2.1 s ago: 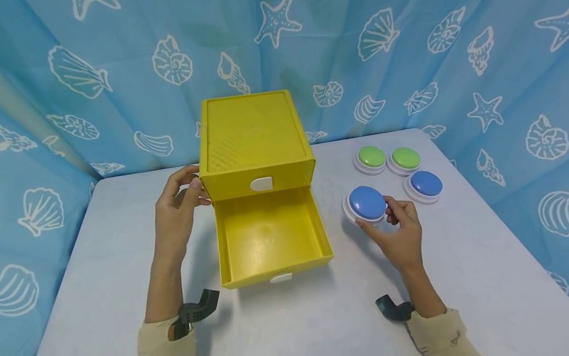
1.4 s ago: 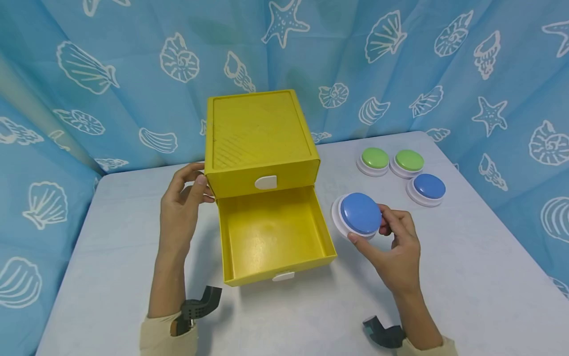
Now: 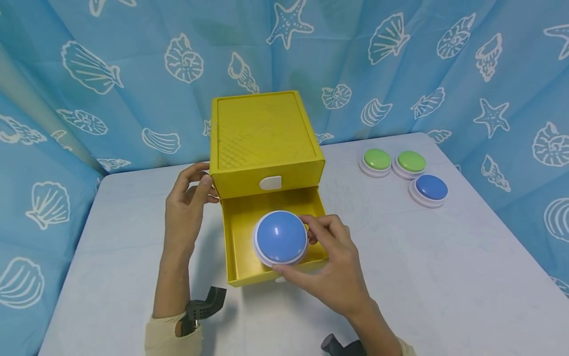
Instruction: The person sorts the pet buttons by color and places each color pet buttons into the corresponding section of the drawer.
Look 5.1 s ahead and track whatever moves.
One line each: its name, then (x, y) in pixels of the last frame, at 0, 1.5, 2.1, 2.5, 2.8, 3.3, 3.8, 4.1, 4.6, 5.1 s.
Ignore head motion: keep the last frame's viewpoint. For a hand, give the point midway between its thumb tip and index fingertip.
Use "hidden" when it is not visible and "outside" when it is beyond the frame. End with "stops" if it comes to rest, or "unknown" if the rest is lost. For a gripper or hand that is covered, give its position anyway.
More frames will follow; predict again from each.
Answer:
blue pet button: (281, 238) (259, 248) stops
blue pet button: (430, 190) (430, 190) (430, 190) (431, 190) (431, 191) (430, 191) (423, 192) (412, 195) (398, 202) (385, 209)
right hand: (292, 243) (365, 202) (405, 192) (430, 190) (434, 193) (433, 194) (426, 194) (414, 198) (401, 204) (386, 213)

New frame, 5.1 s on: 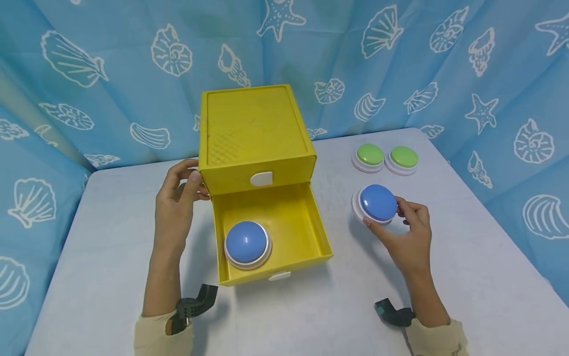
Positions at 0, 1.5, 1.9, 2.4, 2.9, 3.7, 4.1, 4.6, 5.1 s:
blue pet button: (376, 205) (320, 228) (294, 235) stops
yellow drawer with white handle: (270, 235) (270, 235) (270, 235) (270, 235) (271, 236) (269, 231) (268, 226) (267, 222) (266, 218)
right hand: (378, 209) (325, 229) (308, 230) (322, 258) (295, 280) (291, 266) (289, 257) (287, 251) (285, 243)

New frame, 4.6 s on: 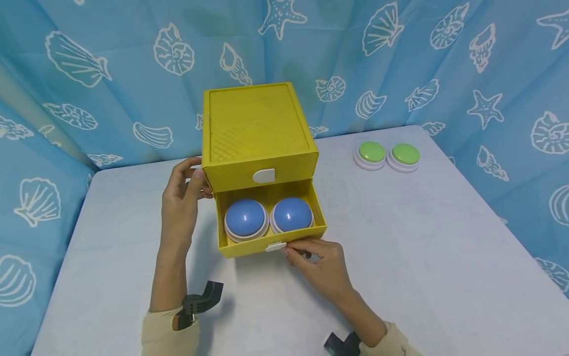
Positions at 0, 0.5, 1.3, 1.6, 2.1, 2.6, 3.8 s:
yellow drawer with white handle: (269, 220) (268, 215) (265, 203) (265, 201) (264, 196) stops
right hand: (290, 248) (288, 240) (282, 217) (281, 211) (279, 205) (278, 214) (285, 242)

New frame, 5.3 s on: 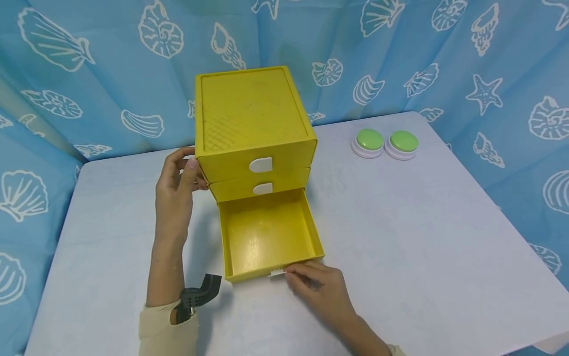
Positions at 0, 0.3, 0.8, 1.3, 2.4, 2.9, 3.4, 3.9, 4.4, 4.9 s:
green pet button: (368, 142) (368, 142) (368, 142) (368, 142) (369, 145) (367, 155) (352, 179) (337, 196) (328, 205) (309, 218)
right hand: (293, 271) (307, 266) (364, 191) (375, 152) (371, 151) (366, 163) (354, 184) (339, 203) (333, 210) (317, 223)

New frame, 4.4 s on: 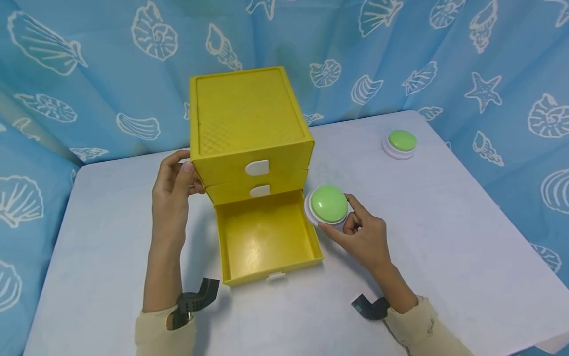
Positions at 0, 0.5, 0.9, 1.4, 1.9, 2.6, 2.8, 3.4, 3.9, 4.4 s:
green pet button: (327, 207) (308, 220) (292, 228) (267, 240) (252, 242) (253, 255) stops
right hand: (333, 212) (316, 225) (299, 234) (275, 246) (261, 247) (278, 241) (297, 228) (354, 187) (396, 158) (407, 151)

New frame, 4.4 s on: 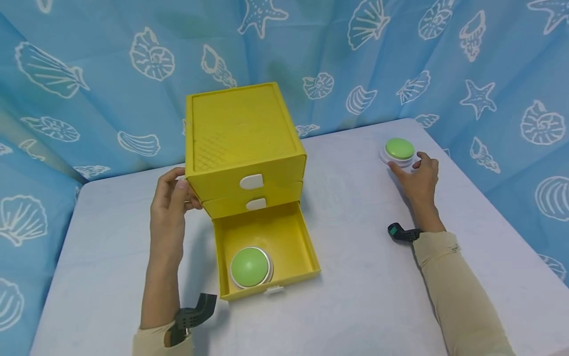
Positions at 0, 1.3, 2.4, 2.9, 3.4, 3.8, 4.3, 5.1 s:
green pet button: (398, 151) (387, 159) (339, 203) (325, 220) (313, 231) (306, 238) (287, 250) (287, 250)
right hand: (404, 159) (390, 163) (345, 208) (333, 224) (323, 235) (316, 241) (308, 244) (291, 292)

